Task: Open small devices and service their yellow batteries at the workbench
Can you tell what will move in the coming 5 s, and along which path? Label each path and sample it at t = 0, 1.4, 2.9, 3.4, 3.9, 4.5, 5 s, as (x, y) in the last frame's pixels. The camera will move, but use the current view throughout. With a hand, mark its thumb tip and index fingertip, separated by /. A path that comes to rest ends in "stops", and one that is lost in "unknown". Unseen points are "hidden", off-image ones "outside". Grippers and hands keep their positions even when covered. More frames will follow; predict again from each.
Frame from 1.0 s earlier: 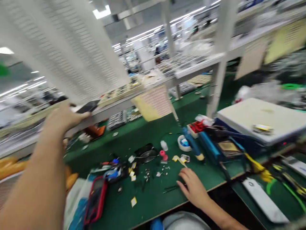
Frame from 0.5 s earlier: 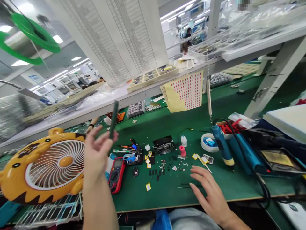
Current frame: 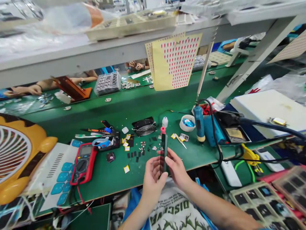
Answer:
black smartphone: (164, 153) (153, 162) (155, 167) (156, 168) (153, 163) stops
left hand: (168, 171)/(155, 160) (148, 168)/(152, 171) (149, 171)/(154, 162) (151, 172)/(156, 164) (147, 167)/(151, 159) stops
right hand: (165, 156)/(160, 148) (155, 175)/(155, 155) (156, 160)/(159, 166) (151, 163)/(158, 163) (157, 170)/(155, 163) stops

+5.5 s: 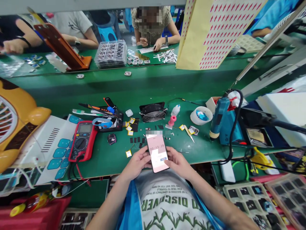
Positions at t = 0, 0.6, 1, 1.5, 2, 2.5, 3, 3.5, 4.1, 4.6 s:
right hand: (162, 162)/(159, 150) (161, 162)/(158, 150) (161, 161)/(159, 150) (159, 163)/(160, 150) (162, 161)/(160, 151) (161, 160)/(159, 151) (162, 157)/(159, 151) (162, 157)/(159, 151) (162, 157)/(159, 151) (163, 152)/(162, 146)

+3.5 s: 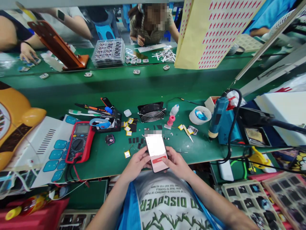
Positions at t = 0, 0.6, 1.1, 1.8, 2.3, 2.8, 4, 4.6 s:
left hand: (152, 156)/(154, 145) (152, 156)/(154, 146) (154, 160)/(155, 149) (156, 161)/(157, 152) (155, 161)/(157, 152) (153, 159)/(154, 149) stops
right hand: (161, 158)/(158, 151) (160, 158)/(157, 152) (162, 152)/(161, 147) (162, 146)/(165, 151) (165, 143)/(166, 151) (163, 155)/(161, 148) (164, 151)/(161, 148) (164, 149)/(161, 148)

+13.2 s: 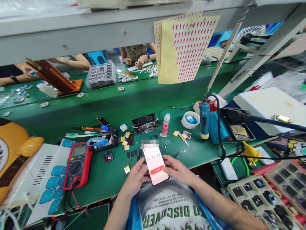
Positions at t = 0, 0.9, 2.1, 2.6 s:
right hand: (160, 169)/(154, 159) (157, 174)/(152, 159) (161, 175)/(153, 161) (163, 177)/(152, 157)

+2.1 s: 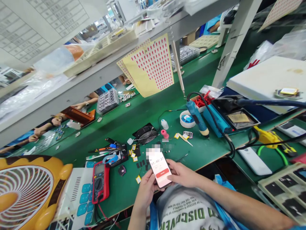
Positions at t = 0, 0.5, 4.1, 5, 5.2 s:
small black device with yellow battery: hidden hidden outside (153, 199) (154, 199)
left hand: (155, 173)/(158, 168) (157, 173)/(156, 165) (155, 195)/(158, 195) (161, 205)/(150, 194) (163, 206)/(151, 195)
right hand: (167, 181)/(160, 168) (170, 182)/(158, 164) outside (158, 204)/(154, 200) (159, 203)/(155, 201)

